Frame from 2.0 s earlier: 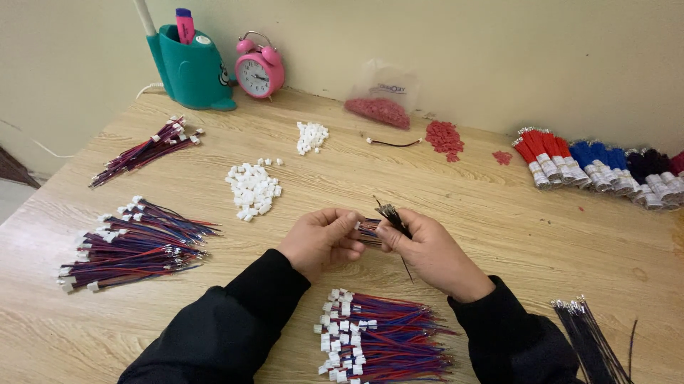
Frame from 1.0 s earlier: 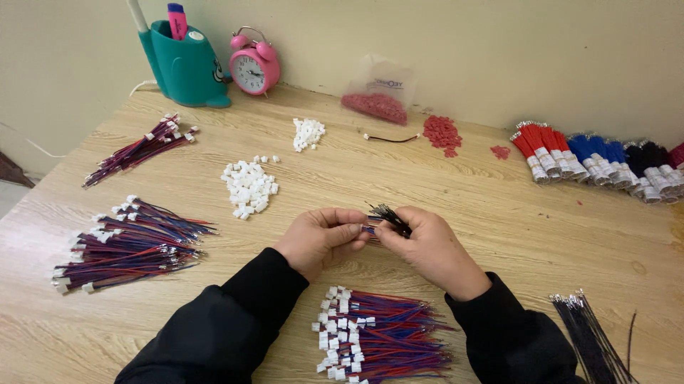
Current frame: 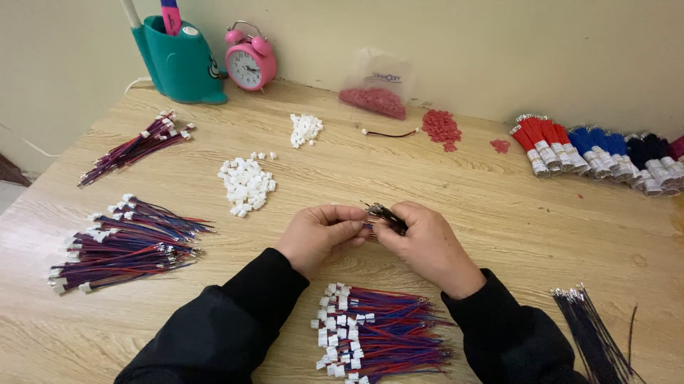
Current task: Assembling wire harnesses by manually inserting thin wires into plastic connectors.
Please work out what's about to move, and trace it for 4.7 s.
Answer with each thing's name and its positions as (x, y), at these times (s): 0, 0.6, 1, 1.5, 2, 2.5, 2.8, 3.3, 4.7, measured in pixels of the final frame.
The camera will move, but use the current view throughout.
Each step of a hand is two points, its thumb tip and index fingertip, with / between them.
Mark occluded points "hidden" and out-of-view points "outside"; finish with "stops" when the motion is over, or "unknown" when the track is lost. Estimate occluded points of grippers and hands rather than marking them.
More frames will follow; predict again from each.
bundle of black wires: (389, 219) (391, 215) (414, 194) (381, 217) (395, 213) (390, 215) (389, 219) (388, 221) (411, 206)
white connector with red and blue wires: hidden hidden hidden hidden hidden (371, 279) (364, 228) (367, 231) (372, 215)
left hand: (362, 225)/(364, 216) (362, 225)/(367, 216) (342, 210)/(345, 198) (365, 218)/(363, 217) (345, 280)/(349, 261) (354, 272)/(359, 266) (350, 231)/(353, 223) (349, 224)/(353, 221) (346, 216)/(347, 212)
right hand: (377, 229)/(387, 233) (376, 216)/(377, 226) (404, 198)/(404, 212) (371, 217)/(374, 235) (376, 214)/(376, 222) (368, 226)/(369, 229) (370, 229)/(368, 229) (374, 231)/(373, 228) (398, 213)/(404, 225)

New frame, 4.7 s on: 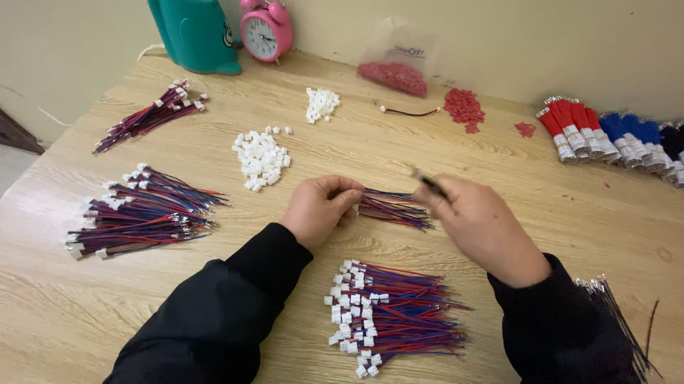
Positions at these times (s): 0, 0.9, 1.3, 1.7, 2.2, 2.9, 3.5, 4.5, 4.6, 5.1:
bundle of black wires: (432, 186) (398, 234) (409, 216) (404, 200) (412, 192) (412, 194) (411, 194) (418, 184) (431, 181) (400, 205)
white connector with red and blue wires: hidden (381, 245) (400, 239) (396, 235) (390, 207) (389, 208) (390, 210) (394, 216) (393, 208) (383, 207)
left hand: (360, 194)/(362, 191) (358, 188)/(368, 183) (375, 213)/(383, 202) (374, 204)/(379, 197) (368, 199)/(373, 192) (365, 198)/(370, 192) (366, 199)/(371, 191) (360, 195)/(364, 189) (356, 192)/(360, 186) (369, 194)/(373, 191)
right hand: (418, 192)/(423, 205) (388, 253)/(395, 250) (385, 227)/(388, 231) (396, 201)/(394, 210) (395, 199)/(392, 198) (392, 204)/(393, 204) (391, 204)/(391, 205) (411, 188)/(407, 200) (423, 188)/(423, 200) (386, 207)/(378, 215)

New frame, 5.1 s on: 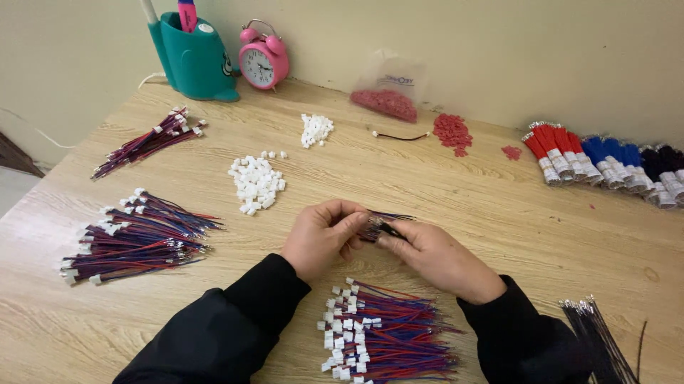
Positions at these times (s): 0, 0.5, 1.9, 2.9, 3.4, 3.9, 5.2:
bundle of black wires: (390, 229) (406, 214) (397, 223) (391, 229) (390, 227) (432, 199) (398, 221)
white connector with red and blue wires: hidden hidden (374, 234) (371, 236) (371, 237) (386, 223) hidden
left hand: (361, 217)/(365, 215) (350, 274)/(358, 258) (352, 227)/(361, 220) (357, 229)/(364, 223) (362, 232)/(367, 224) (350, 228)/(358, 218) (360, 241)/(359, 226)
right hand: (377, 231)/(369, 239) (399, 222)/(395, 224) (386, 229)/(385, 233) (380, 235)/(378, 238) (378, 233)/(378, 237) (426, 206)/(426, 221) (375, 231)/(377, 231)

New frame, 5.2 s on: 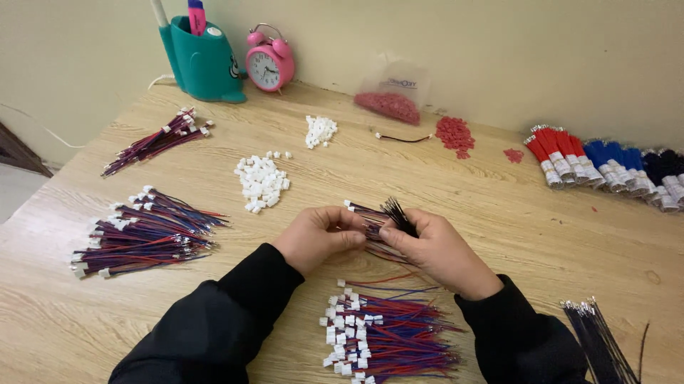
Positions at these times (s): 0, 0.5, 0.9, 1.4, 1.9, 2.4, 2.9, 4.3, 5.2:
bundle of black wires: (401, 219) (400, 222) (395, 226) (397, 224) (391, 226) (389, 226) (405, 224) (393, 224) (402, 222)
white connector with red and blue wires: (383, 245) (376, 234) (374, 232) (375, 233) (374, 232) (373, 233) (379, 227) hidden hidden
white connector with red and blue wires: (383, 284) (383, 284) (383, 284) (383, 284) (383, 284) (383, 284) (383, 284) (390, 265) (384, 228)
left hand: (363, 240)/(362, 225) (358, 231)/(360, 215) (358, 229)/(361, 213) (359, 230)/(361, 215) (359, 228)/(360, 213) (364, 229)/(365, 215) (355, 225)/(354, 209) (369, 228)/(373, 221) (359, 217)/(362, 223)
right hand: (378, 228)/(380, 228) (389, 230)/(387, 230) (384, 234)/(384, 233) (385, 232)/(386, 231) (381, 232)/(384, 231) (378, 238)/(379, 234) (401, 239)/(405, 235) (393, 231)/(386, 236) (391, 227)/(388, 230)

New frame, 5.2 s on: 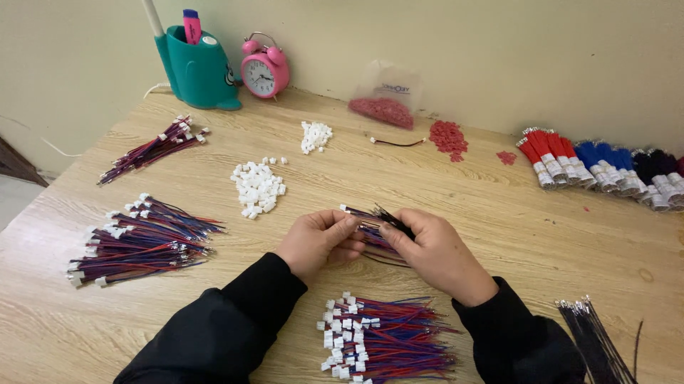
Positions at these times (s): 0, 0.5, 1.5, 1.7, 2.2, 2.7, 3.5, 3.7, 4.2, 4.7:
bundle of black wires: (397, 225) (386, 226) (387, 230) (385, 228) (384, 228) (395, 247) (393, 250) (388, 252) (382, 233) (393, 231)
white connector with red and blue wires: hidden hidden hidden hidden hidden hidden (393, 277) (395, 281) (390, 263) (391, 266)
left hand: (355, 221)/(358, 227) (352, 218)/(356, 227) (355, 220)/(357, 229) (358, 221)/(360, 229) (359, 219)/(359, 229) (351, 216)/(350, 217) (374, 268)/(374, 248) (370, 262)/(369, 252) (357, 245)/(360, 236) (360, 243)/(362, 241)
right hand: (386, 231)/(383, 233) (380, 232)/(380, 232) (377, 237)/(378, 235) (378, 234)/(378, 235) (375, 232)/(374, 230) (386, 264)/(383, 256) (370, 265)/(379, 264) (363, 267)/(370, 269) (377, 235)/(372, 245) (376, 241)/(372, 240)

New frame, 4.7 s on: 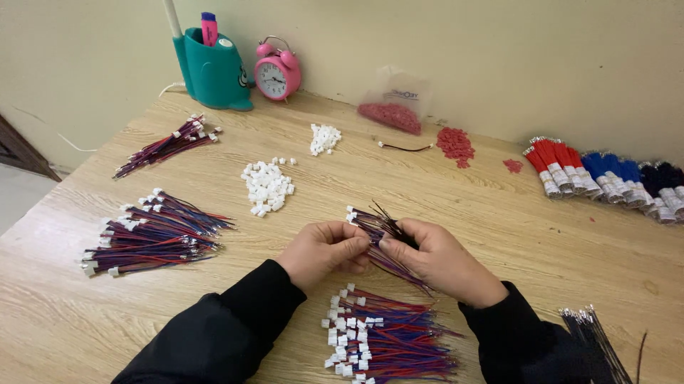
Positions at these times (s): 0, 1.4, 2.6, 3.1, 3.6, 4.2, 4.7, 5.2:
bundle of black wires: (399, 233) (390, 229) (393, 231) (391, 231) (386, 235) (409, 208) (383, 228) (398, 225)
white connector with red and blue wires: (395, 267) (390, 263) (383, 253) (381, 251) (388, 269) (380, 264) (386, 267) (382, 248)
left hand: (366, 243)/(368, 241) (361, 242)/(368, 229) (358, 236)/(364, 231) (360, 237)/(365, 230) (363, 240)/(365, 234) (360, 230)/(358, 224) (366, 229)/(367, 229) (360, 225)/(364, 227)
right hand: (382, 241)/(378, 241) (379, 237)/(376, 240) (382, 242)/(382, 241) (380, 241)/(381, 240) (371, 243)/(374, 241) (401, 218)/(402, 244) (380, 232)/(382, 245) (383, 231)/(379, 228)

